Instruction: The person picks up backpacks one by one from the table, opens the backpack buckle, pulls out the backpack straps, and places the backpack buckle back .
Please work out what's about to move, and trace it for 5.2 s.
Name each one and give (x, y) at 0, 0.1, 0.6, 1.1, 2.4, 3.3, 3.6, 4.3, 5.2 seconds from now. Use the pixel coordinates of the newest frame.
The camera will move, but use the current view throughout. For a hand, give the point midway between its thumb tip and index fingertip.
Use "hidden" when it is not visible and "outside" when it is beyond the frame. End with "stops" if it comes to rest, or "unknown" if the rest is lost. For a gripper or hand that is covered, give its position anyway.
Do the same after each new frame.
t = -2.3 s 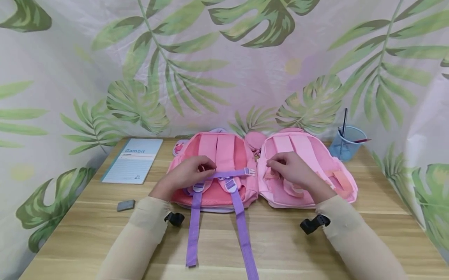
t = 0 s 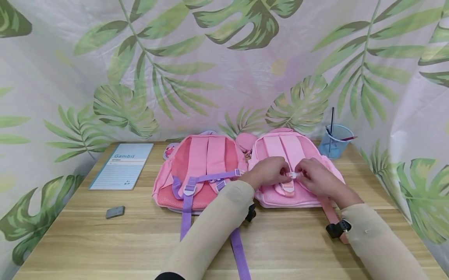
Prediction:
peach backpack chest strap with pale pink buckle: (293, 175) (293, 175) (294, 175) (294, 175) (294, 175) (294, 165) (293, 162) stops
left hand: (279, 177) (280, 177) (280, 178) (280, 177) (280, 177) (283, 165) (282, 162) stops
right hand: (287, 175) (287, 175) (289, 175) (292, 175) (296, 173) (287, 171) (286, 172) (291, 167) (289, 160)

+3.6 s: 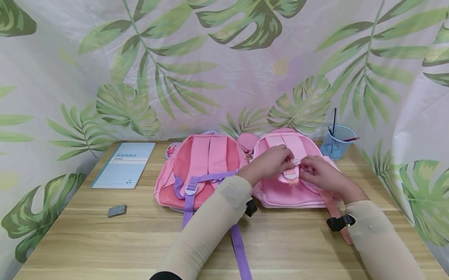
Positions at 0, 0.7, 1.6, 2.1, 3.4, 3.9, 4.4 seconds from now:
right hand: (288, 172) (293, 167) (291, 160) (286, 161) (286, 160) (286, 162) (287, 163)

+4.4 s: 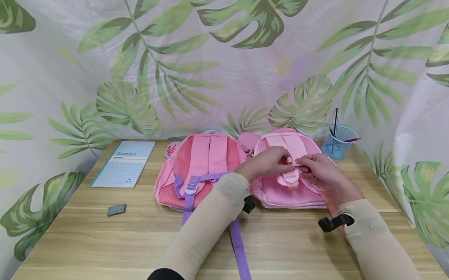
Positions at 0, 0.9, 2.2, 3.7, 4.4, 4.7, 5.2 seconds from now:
left hand: (282, 166) (283, 166) (285, 158) (286, 160) (286, 165) (286, 168) (285, 171)

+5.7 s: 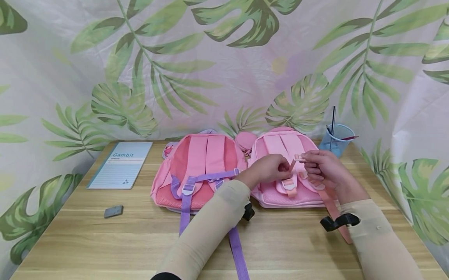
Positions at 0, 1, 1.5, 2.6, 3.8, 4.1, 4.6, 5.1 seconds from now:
left hand: (281, 174) (286, 159) (287, 158) (286, 159) (287, 161) (286, 163) (286, 167) (287, 169)

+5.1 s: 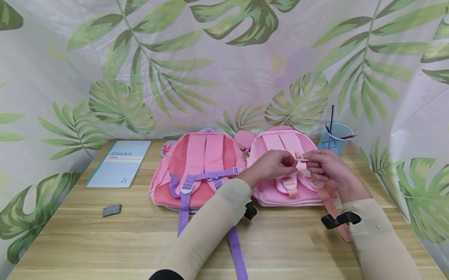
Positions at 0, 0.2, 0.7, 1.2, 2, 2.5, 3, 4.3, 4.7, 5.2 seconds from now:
left hand: (286, 168) (285, 169) (282, 173) (285, 164) (288, 152) (288, 152) (288, 154) (288, 157) stops

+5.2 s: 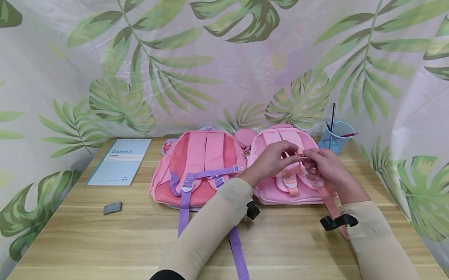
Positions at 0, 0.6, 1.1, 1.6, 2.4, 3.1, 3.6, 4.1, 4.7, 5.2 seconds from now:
peach backpack chest strap with pale pink buckle: (300, 156) (302, 155) (302, 156) (302, 160) (305, 157) (308, 159) (312, 166) (314, 170) stops
left hand: (291, 156) (290, 163) (287, 169) (284, 173) stops
right hand: (292, 155) (296, 154) (297, 153) (300, 152) (310, 149) (315, 150) (327, 160) (324, 168) (323, 174) (326, 172)

